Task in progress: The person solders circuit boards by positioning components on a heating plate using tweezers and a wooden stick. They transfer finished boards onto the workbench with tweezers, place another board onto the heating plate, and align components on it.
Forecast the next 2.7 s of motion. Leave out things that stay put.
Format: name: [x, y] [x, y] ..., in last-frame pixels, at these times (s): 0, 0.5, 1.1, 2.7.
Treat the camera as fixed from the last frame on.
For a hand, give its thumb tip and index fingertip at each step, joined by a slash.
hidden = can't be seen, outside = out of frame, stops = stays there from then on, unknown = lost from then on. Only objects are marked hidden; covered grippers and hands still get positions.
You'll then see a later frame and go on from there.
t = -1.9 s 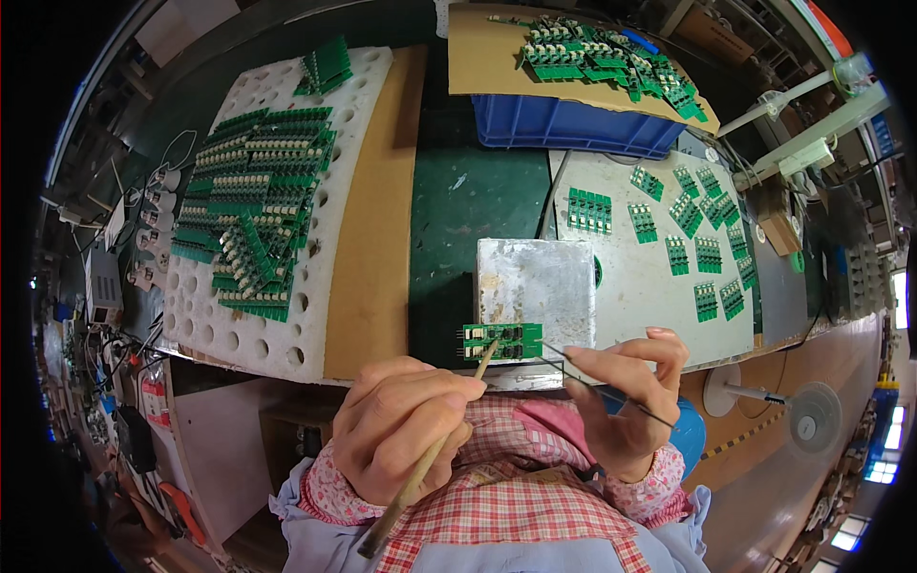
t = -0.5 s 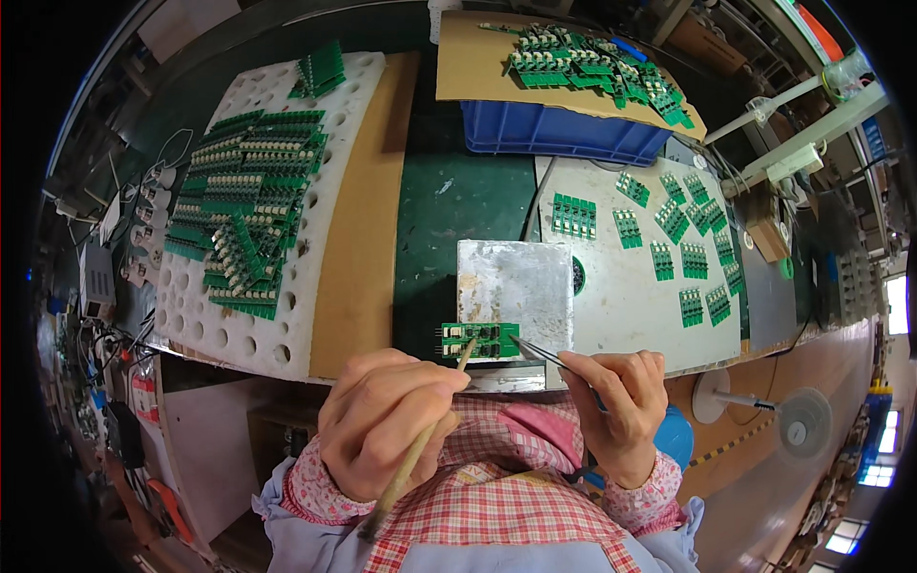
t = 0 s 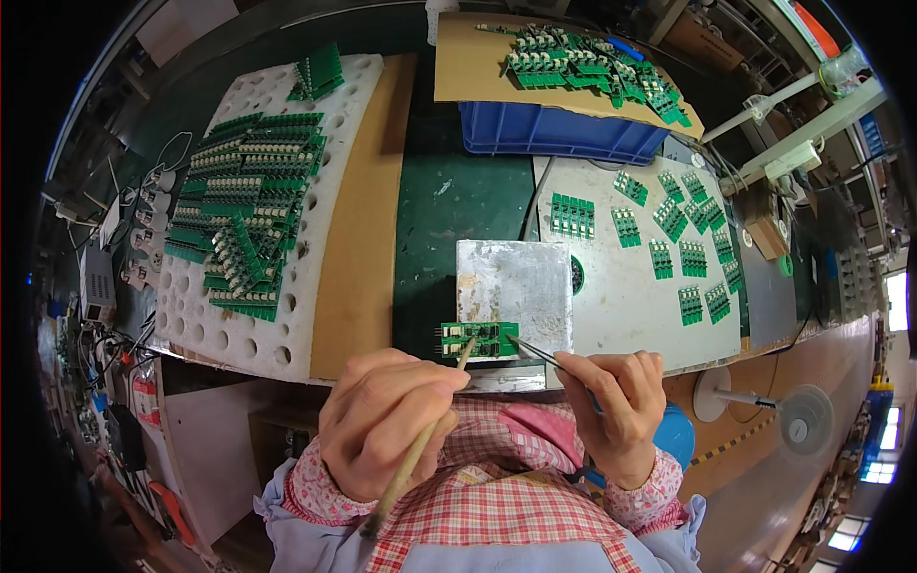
wooden stick: [423, 437] [409, 453] [469, 402] hidden
left hand: [453, 403]/[447, 392] [448, 417]/[434, 403] [497, 376]/[504, 350] unknown

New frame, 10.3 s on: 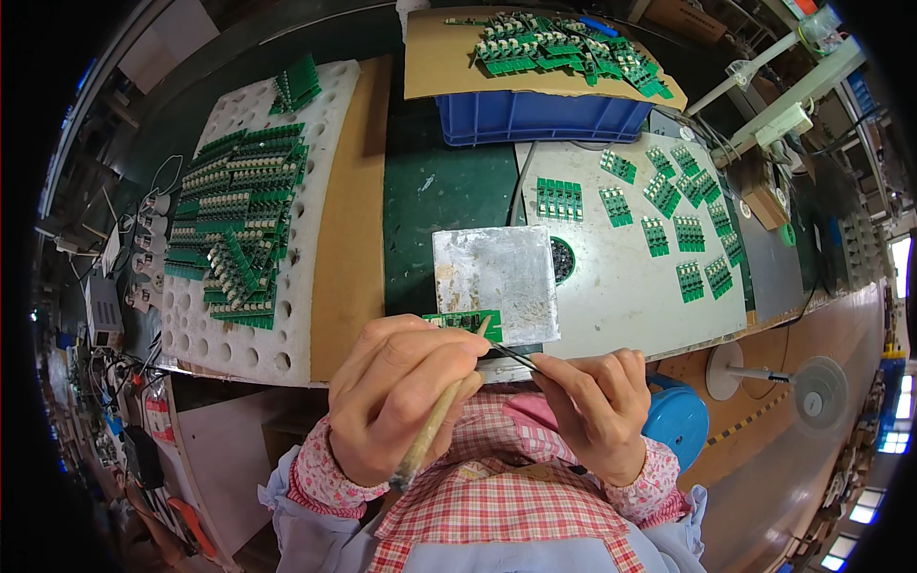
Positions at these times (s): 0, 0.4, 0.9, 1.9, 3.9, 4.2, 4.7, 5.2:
wooden stick: [446, 400] [451, 398] [344, 431] [266, 374] [515, 469] [535, 462] [557, 446] [590, 435]
metal tweezers: [542, 372] [557, 361] [555, 320] [566, 383] [661, 354] [666, 331] [664, 334] [683, 326]
narrow two-strip green circuit board: [461, 324] [461, 324] [461, 324] [462, 330] [651, 309] [669, 284] stops
left hand: [469, 370]/[473, 351] [480, 370]/[476, 354] [379, 433]/[368, 397] [250, 381]/[247, 352] [500, 493]/[493, 460] [531, 483]/[521, 455] [564, 452]/[559, 434] [591, 436]/[607, 426]
right hand: [543, 380]/[543, 356] [561, 371]/[563, 350] [562, 333]/[561, 313] [566, 390]/[566, 374] [676, 347]/[670, 340] [672, 334]/[665, 330] [672, 340]/[664, 336] [680, 334]/[681, 325]

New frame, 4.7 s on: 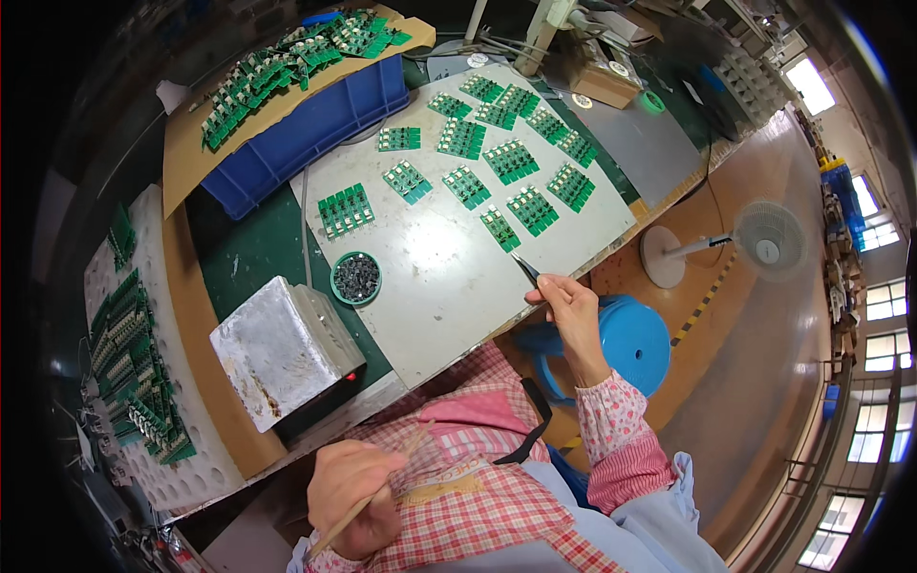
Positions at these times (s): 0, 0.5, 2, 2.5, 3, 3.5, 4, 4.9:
wooden stick: [371, 491] [470, 437] [478, 420] [479, 420] [478, 424] [481, 425] [483, 423] [471, 440]
metal tweezers: [534, 278] [549, 261] hidden [524, 268] [525, 268] [526, 269] [484, 256] [396, 231]
left hand: [382, 495]/[371, 478] [477, 434]/[481, 423] [480, 414]/[486, 401] [480, 416]/[488, 400] [489, 424]/[489, 401] [490, 424]/[491, 403] [482, 421]/[491, 402] [471, 434]/[465, 425]
right hand: [544, 280]/[538, 278] [549, 271]/[547, 260] unknown

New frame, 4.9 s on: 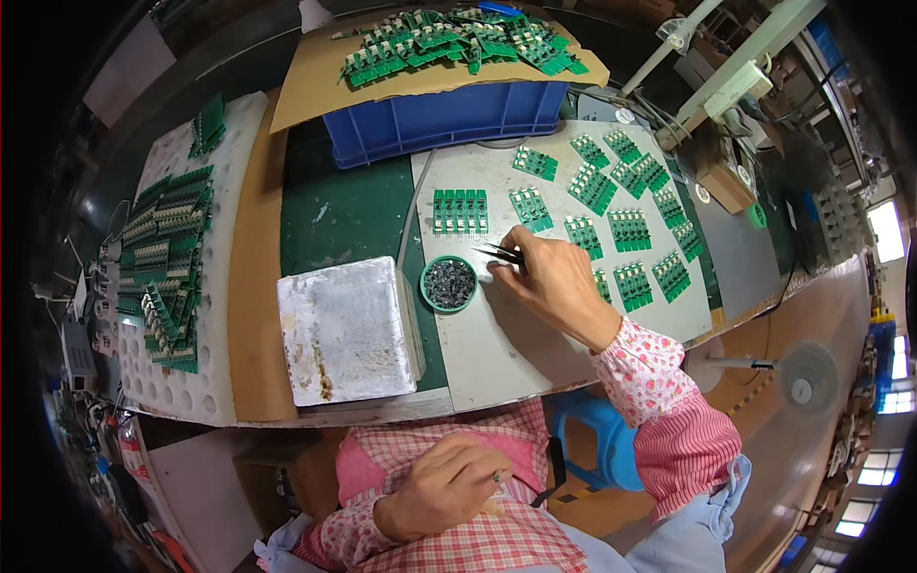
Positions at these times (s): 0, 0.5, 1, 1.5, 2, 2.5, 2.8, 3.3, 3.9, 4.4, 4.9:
wooden stick: [503, 483] [484, 481] [482, 478] [490, 485] [471, 502] [441, 446] [484, 364] [490, 355] [487, 362] [414, 526] [240, 546]
metal tweezers: [502, 254] [479, 225] [488, 227] [512, 253] [537, 329] [523, 387] [579, 389] [567, 395] [553, 404] [588, 437] [476, 432]
wide five-strip green circuit board: [460, 211] [452, 212] [464, 217] [487, 242] [519, 310] [516, 361] [513, 364] [512, 363] [512, 372] [545, 392] [388, 374]
left hand: [503, 477]/[505, 468] [480, 474]/[479, 465] [478, 473]/[477, 464] [485, 484]/[486, 471] [477, 497]/[478, 490] [453, 465]/[453, 457] [508, 405]/[475, 362] [506, 400]/[475, 351] [502, 409]/[477, 355] [482, 509]/[433, 469] [243, 556]/[251, 488]
right hand: [500, 269]/[513, 253] [472, 243]/[481, 215] [484, 244]/[487, 219] [515, 266]/[515, 245] [530, 341]/[538, 321] [514, 392]/[530, 377] [578, 399]/[578, 385] [569, 405]/[562, 394] [559, 406]/[547, 398] [593, 438]/[581, 426] [487, 446]/[476, 425]

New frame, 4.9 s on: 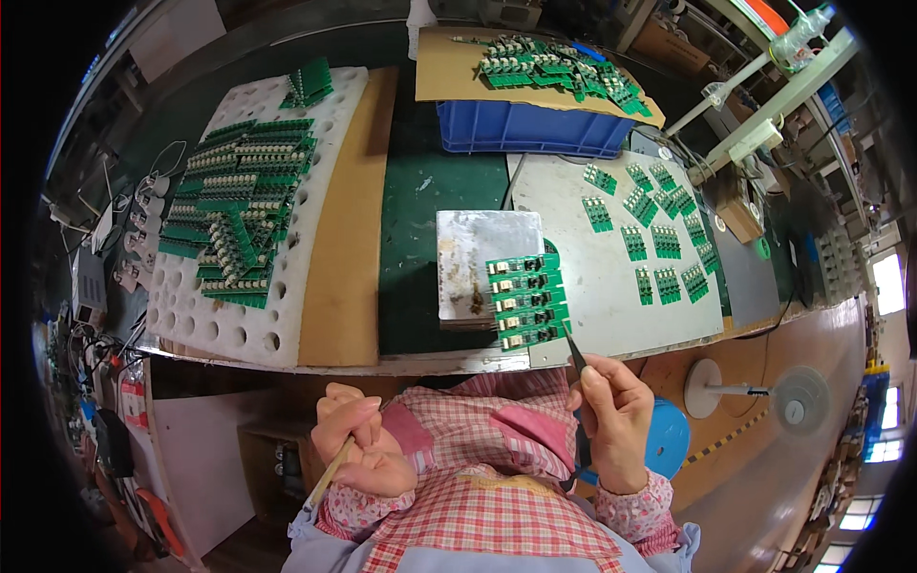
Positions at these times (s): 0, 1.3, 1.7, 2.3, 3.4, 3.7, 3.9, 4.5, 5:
wooden stick: [330, 473] [313, 417] [301, 401] [248, 315] [354, 326] [347, 288] [365, 268] [370, 264] [378, 276]
metal tweezers: [579, 362] [529, 354] [546, 372] [619, 370] [640, 343] [648, 343] [645, 342] [644, 339] [653, 322]
wide five-strip green circuit board: [529, 299] [465, 279] stops
left hand: [331, 486]/[365, 402] [313, 430]/[350, 370] [299, 410]/[338, 378] [179, 335]/[231, 285] [391, 310]/[412, 285] [383, 279]/[400, 257] [396, 255]/[412, 240] [401, 249]/[417, 238] [407, 259]/[417, 241]
right hand: [590, 372]/[577, 359] [533, 358]/[525, 343] [555, 373]/[543, 359] [638, 370]/[621, 343] [643, 344]/[630, 330] [651, 343]/[639, 332] [649, 342]/[636, 330] [649, 340]/[635, 329] [661, 324]/[647, 311]

